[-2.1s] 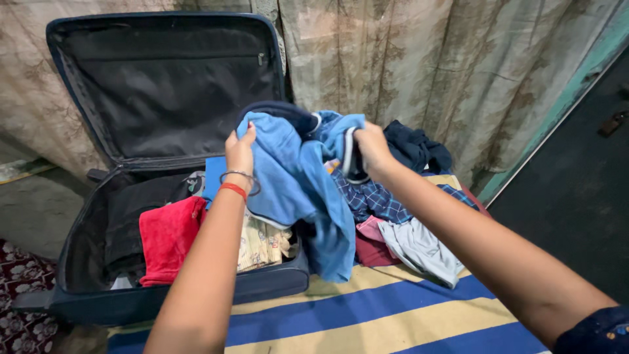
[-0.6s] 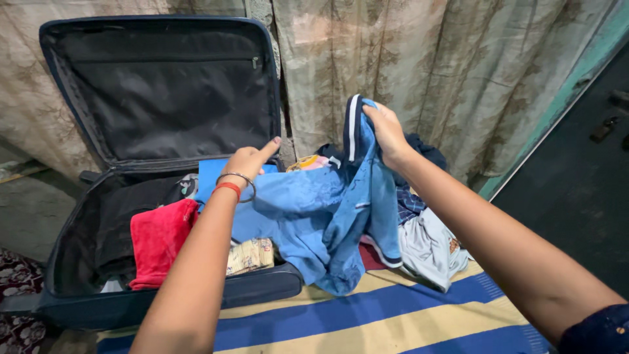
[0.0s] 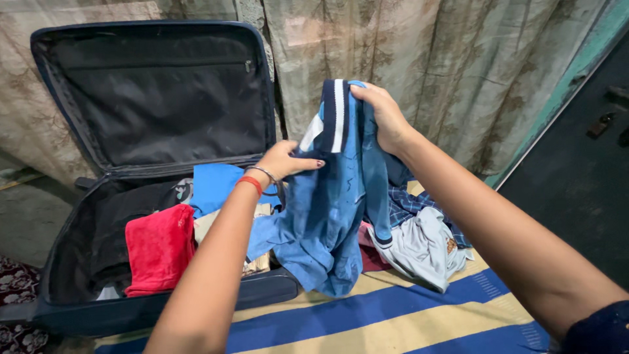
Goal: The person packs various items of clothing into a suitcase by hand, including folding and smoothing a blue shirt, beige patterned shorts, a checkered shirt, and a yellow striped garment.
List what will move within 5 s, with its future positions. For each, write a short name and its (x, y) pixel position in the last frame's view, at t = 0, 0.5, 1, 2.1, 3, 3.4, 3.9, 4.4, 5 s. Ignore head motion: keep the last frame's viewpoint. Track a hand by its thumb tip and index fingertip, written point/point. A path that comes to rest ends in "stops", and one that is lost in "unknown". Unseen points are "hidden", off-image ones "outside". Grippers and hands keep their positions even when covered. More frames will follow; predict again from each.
light blue polo shirt with navy collar: (329, 197) (320, 197) (333, 185) (365, 188) (356, 186) (354, 197) (345, 198) (338, 200) (336, 191)
left hand: (318, 165)/(313, 157) (307, 119)/(295, 100) (296, 125)/(300, 127) (336, 136)/(330, 148) (307, 113)/(310, 120) (344, 110)/(345, 120) (307, 111)/(312, 121) (296, 111)/(302, 121) (302, 110)/(309, 122)
right hand: (352, 91)/(341, 92) (320, 155)/(317, 115) (358, 98)/(356, 89) (413, 80)/(397, 75) (393, 98)/(389, 106) (358, 122)/(349, 113) (367, 133)/(359, 122) (349, 147)/(347, 142) (342, 132)/(343, 116)

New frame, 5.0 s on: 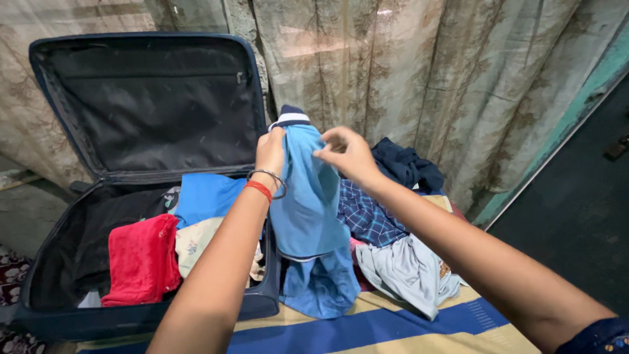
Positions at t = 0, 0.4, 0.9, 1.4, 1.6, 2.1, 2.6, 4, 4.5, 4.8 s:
light blue polo shirt with navy collar: (310, 216) (317, 210) (328, 183) (313, 180) (299, 188) (314, 185) (321, 177) (320, 199) (319, 201) (315, 217)
left hand: (279, 130)/(287, 143) (304, 125)/(313, 131) (281, 134)/(284, 140) (274, 119)/(275, 111) (269, 108)/(273, 98) (282, 157)/(282, 137) (277, 124)/(276, 117) (270, 161)/(274, 161) (284, 135)/(288, 145) (289, 146)/(292, 142)
right hand: (314, 157)/(318, 140) (325, 166)/(319, 151) (361, 103)/(358, 94) (344, 141)/(337, 125) (335, 172)/(321, 150) (344, 105)/(335, 101) (366, 86)/(354, 85) (358, 132)/(349, 125) (323, 126)/(321, 129) (292, 134)/(280, 140)

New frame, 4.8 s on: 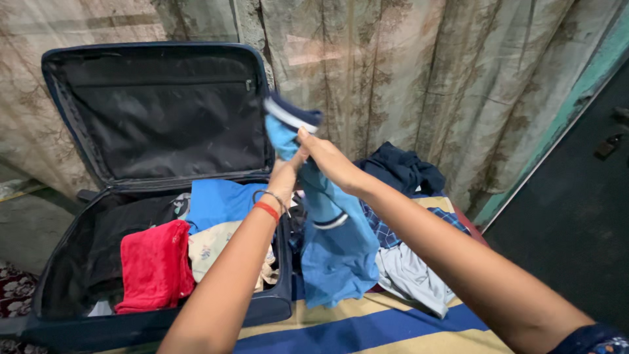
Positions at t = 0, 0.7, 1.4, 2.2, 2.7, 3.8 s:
light blue polo shirt with navy collar: (329, 211) (310, 193) (291, 181) (316, 202) stops
left hand: (303, 144)/(304, 140) (226, 113)/(242, 112) (232, 115)/(254, 109) (250, 140)/(296, 157) (277, 139)/(282, 149) (269, 141)/(286, 141)
right hand: (307, 131)/(293, 138) (323, 173)/(324, 162) (317, 157)/(320, 144) (320, 140)/(311, 143) (320, 150)/(318, 154) (341, 134)/(341, 123)

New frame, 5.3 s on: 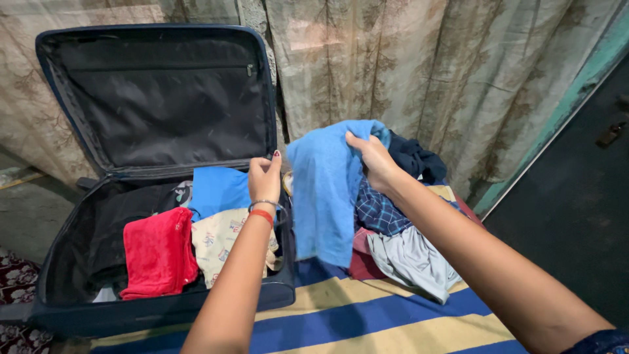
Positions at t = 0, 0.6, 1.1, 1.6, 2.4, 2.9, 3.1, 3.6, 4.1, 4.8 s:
light blue polo shirt with navy collar: (324, 182) (283, 152) (288, 159) (288, 164) (305, 190) (243, 198) (219, 196) (164, 207) (144, 196) (143, 209)
left hand: (280, 155)/(274, 165) (255, 156)/(285, 152) (252, 163)/(270, 153) (257, 163)/(260, 153) (263, 176)/(281, 170) (201, 175)/(224, 179) (155, 182)/(185, 186) (88, 184)/(132, 184) (78, 176)/(95, 177) (145, 212)/(132, 189)
right hand: (347, 134)/(340, 136) (321, 141)/(292, 170) (312, 145)/(315, 137) (313, 179)/(317, 186) (317, 165)/(307, 177) (252, 158)/(266, 165) (222, 151)/(227, 166) (172, 174)/(162, 188) (144, 177)/(152, 179) (147, 204)/(157, 188)

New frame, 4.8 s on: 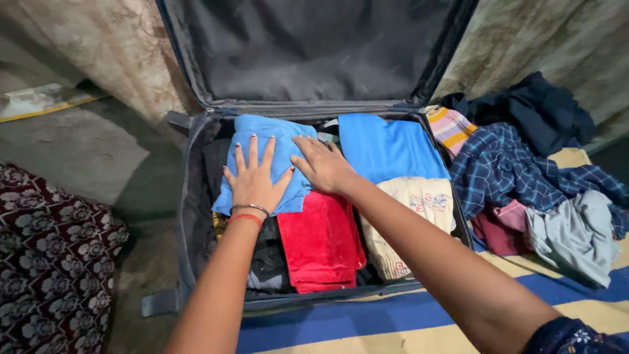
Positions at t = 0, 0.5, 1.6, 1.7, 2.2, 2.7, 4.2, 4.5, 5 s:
navy checkered shirt: (511, 172) (511, 172) (511, 172) (511, 172) (506, 167) (487, 166) (498, 153) (466, 132) (507, 135)
left hand: (292, 171)/(273, 139) (290, 169)/(269, 139) (377, 127)/(365, 121) (415, 122)/(402, 115) (511, 167)/(488, 151) (515, 192)/(482, 161) (542, 94)/(527, 80) (471, 62)/(471, 60) (548, 67)/(544, 55)
right hand: (295, 161)/(297, 138) (294, 172)/(299, 141) (398, 147)/(402, 121) (435, 141)/(440, 117) (523, 172)/(518, 159) (530, 178)/(524, 168) outside (628, 131)/(609, 101) outside

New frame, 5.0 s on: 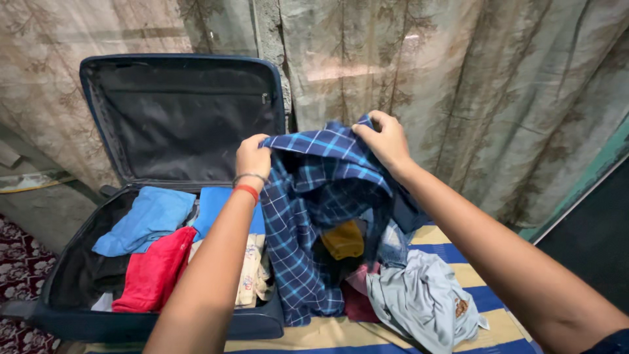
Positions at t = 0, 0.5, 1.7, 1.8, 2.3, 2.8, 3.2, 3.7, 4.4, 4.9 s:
navy checkered shirt: (319, 197) (324, 227) (349, 237) (348, 232) (320, 214) (318, 211) (385, 229) (347, 233) (336, 227) (316, 244)
left hand: (270, 147)/(273, 140) (312, 133)/(312, 128) (343, 185)/(337, 164) (354, 177)/(350, 162) (287, 116)/(297, 115) (255, 120)/(265, 119) (320, 165)/(293, 143) (335, 126)/(337, 118) (262, 148)/(267, 145) (260, 144)/(274, 148)
right hand: (354, 126)/(360, 132) (341, 175)/(339, 170) (369, 113)/(356, 105) (353, 117)/(338, 102) (344, 208)/(338, 185) (358, 210)/(350, 187) (380, 127)/(372, 124) (348, 160)/(343, 145) (382, 146)/(379, 138) (357, 145)/(366, 143)

